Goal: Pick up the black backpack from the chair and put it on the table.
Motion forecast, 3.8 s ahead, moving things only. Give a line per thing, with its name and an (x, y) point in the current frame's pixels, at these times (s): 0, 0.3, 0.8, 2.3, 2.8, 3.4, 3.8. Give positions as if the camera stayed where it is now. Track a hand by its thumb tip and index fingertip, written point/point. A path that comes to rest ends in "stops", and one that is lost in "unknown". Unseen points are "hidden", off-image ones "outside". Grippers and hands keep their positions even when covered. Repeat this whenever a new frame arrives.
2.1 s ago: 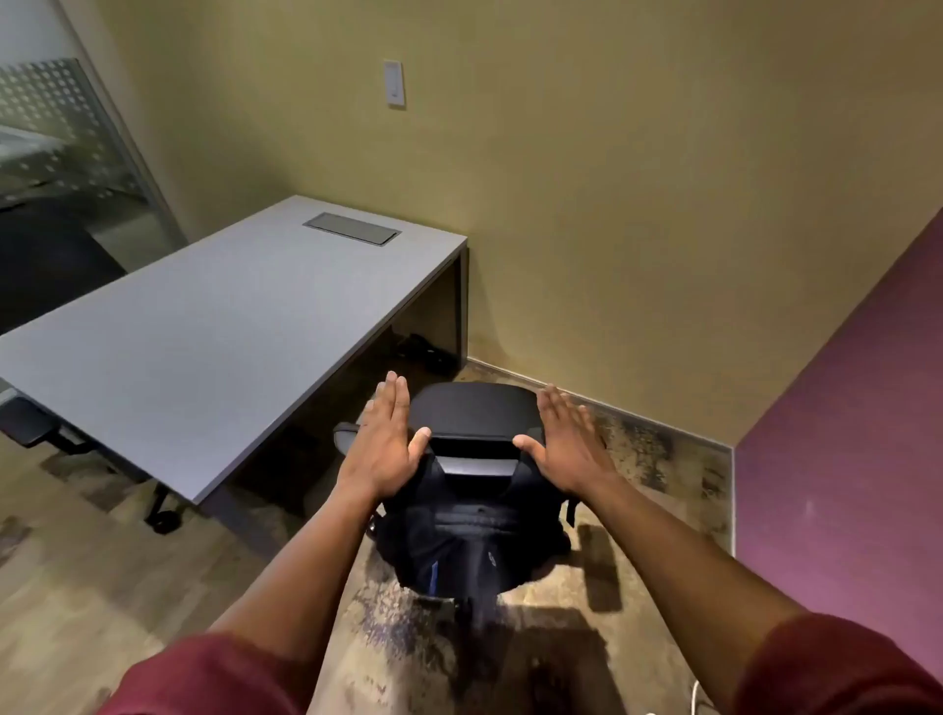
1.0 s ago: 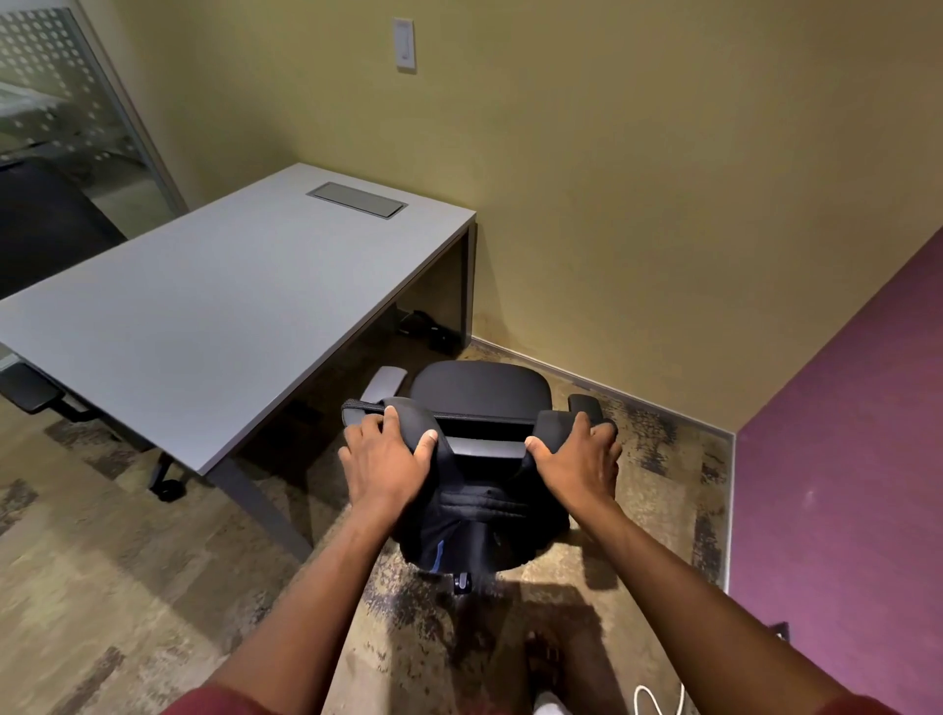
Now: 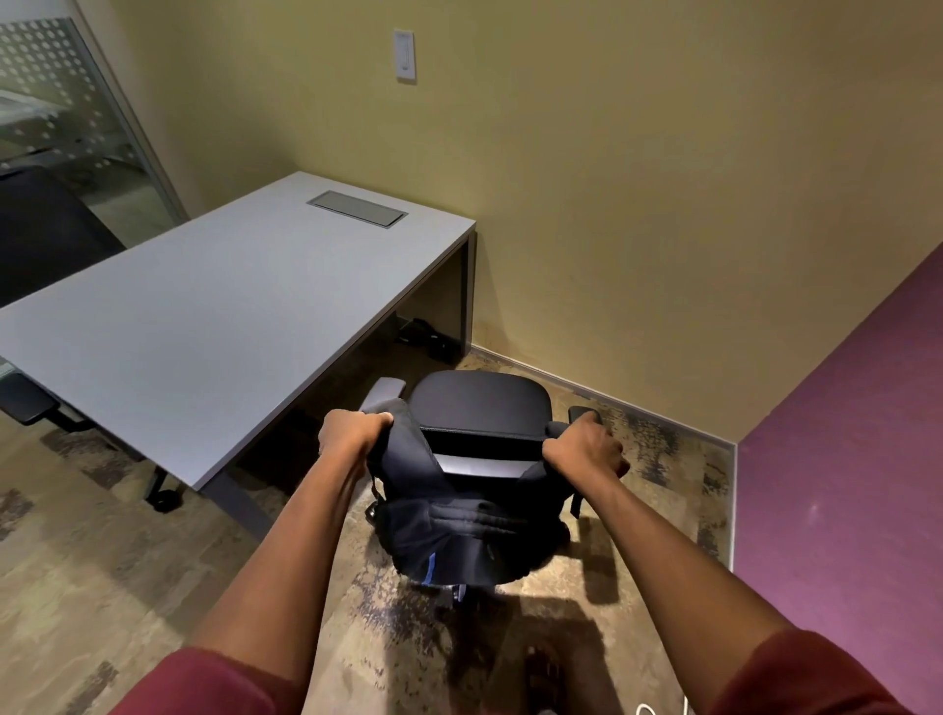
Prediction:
black backpack: (471, 520) (468, 521) (469, 537) (734, 583) (800, 452) (792, 332) (740, 273)
left hand: (392, 415)/(365, 430) (374, 416)/(365, 423) (352, 446)/(348, 450) (664, 528)/(687, 511) (781, 386)/(803, 375) (764, 260)/(790, 252) (717, 212)/(684, 197)
right hand: (553, 445)/(586, 431) (566, 437)/(601, 427) (583, 458)/(606, 471) (838, 451)/(851, 473) (922, 374)/(918, 381) (829, 306)/(833, 294) (778, 243)/(777, 226)

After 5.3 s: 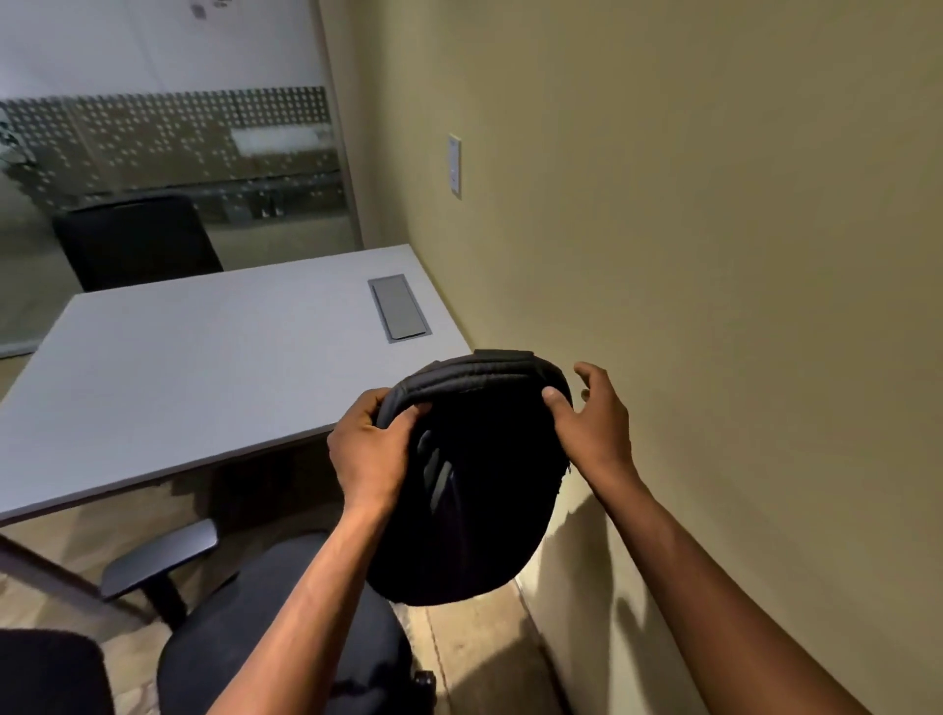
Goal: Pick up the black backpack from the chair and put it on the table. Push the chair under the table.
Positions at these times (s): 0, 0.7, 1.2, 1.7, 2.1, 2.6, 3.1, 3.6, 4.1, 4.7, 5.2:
black backpack: (471, 475) (445, 372) (406, 294) (411, 293) (426, 299) (428, 297) (432, 291) (430, 279) stops
left hand: (420, 404)/(411, 402) (422, 276)/(407, 266) (411, 217)/(397, 208) (432, 227)/(415, 213) (463, 242)/(428, 213) (448, 240)/(406, 219) (424, 269)/(386, 243) (388, 303)/(344, 270) (347, 369)/(297, 337) (259, 465)/(205, 425) (138, 572)/(88, 525)
right hand: (548, 391)/(573, 366) (423, 243)/(426, 234) (409, 193)/(409, 182) (424, 198)/(424, 195) (440, 204)/(449, 192) (435, 209)/(455, 184) (431, 229)/(451, 200) (404, 261)/(425, 229) (382, 324)/(402, 288) (334, 418)/(367, 370) (250, 524)/(297, 457)

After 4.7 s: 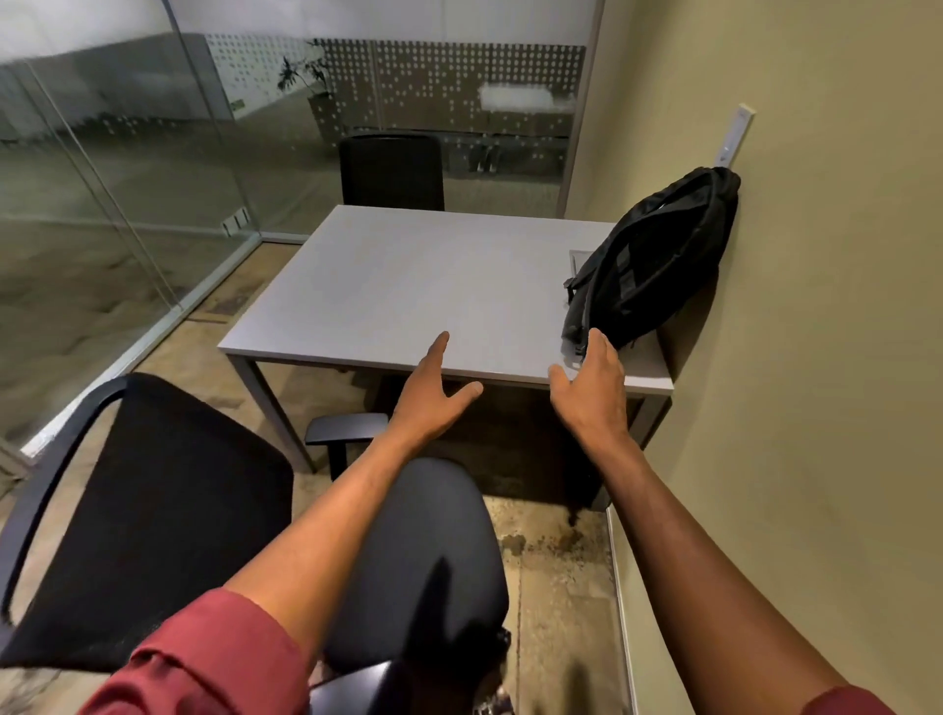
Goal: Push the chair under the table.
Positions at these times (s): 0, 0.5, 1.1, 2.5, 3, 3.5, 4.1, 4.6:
left hand: (477, 386)/(442, 335) (377, 433)/(351, 382) (233, 449)/(220, 400) (101, 466)/(154, 459) (95, 455)/(132, 466) (94, 427)/(126, 439) (129, 437)/(167, 437) (164, 451)/(195, 452)
right hand: (552, 369)/(595, 334) (467, 433)/(516, 391) (350, 461)/(403, 423) (1, 531)/(123, 506) outside/(103, 523) (26, 512)/(101, 530) (99, 524)/(170, 526) (161, 544)/(230, 534)

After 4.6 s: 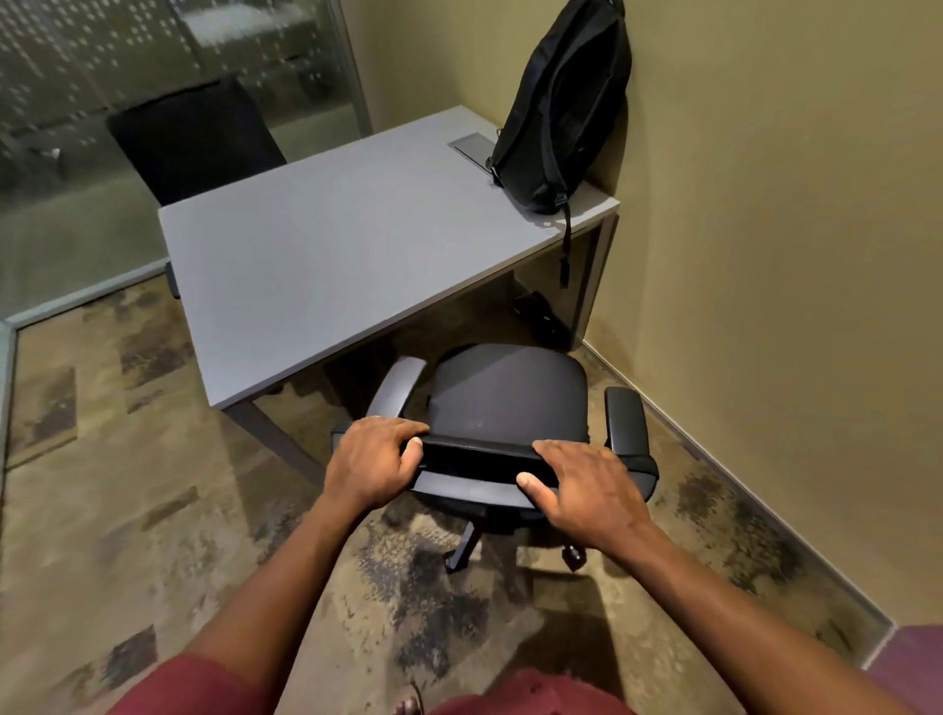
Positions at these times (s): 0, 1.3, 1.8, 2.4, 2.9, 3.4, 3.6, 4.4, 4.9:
black office chair with armrests: (498, 431) (498, 431) (498, 431) (498, 431) (498, 431) (493, 324) (487, 324) (473, 325) (470, 326)
left hand: (417, 435)/(427, 426) (522, 362)/(526, 350) (531, 335)/(531, 327) (527, 307)/(524, 299) (508, 278)/(504, 268) (482, 260)/(478, 251) (471, 258)/(467, 250) (437, 255)/(436, 248) (431, 257)/(431, 250)
right hand: (526, 473)/(540, 442) (627, 326)/(613, 315) (621, 289)/(604, 282) (613, 263)/(594, 258) (586, 240)/(569, 238) (556, 222)/(541, 222) (546, 217)/(532, 218) (517, 217)/(513, 220) (512, 217)/(508, 221)

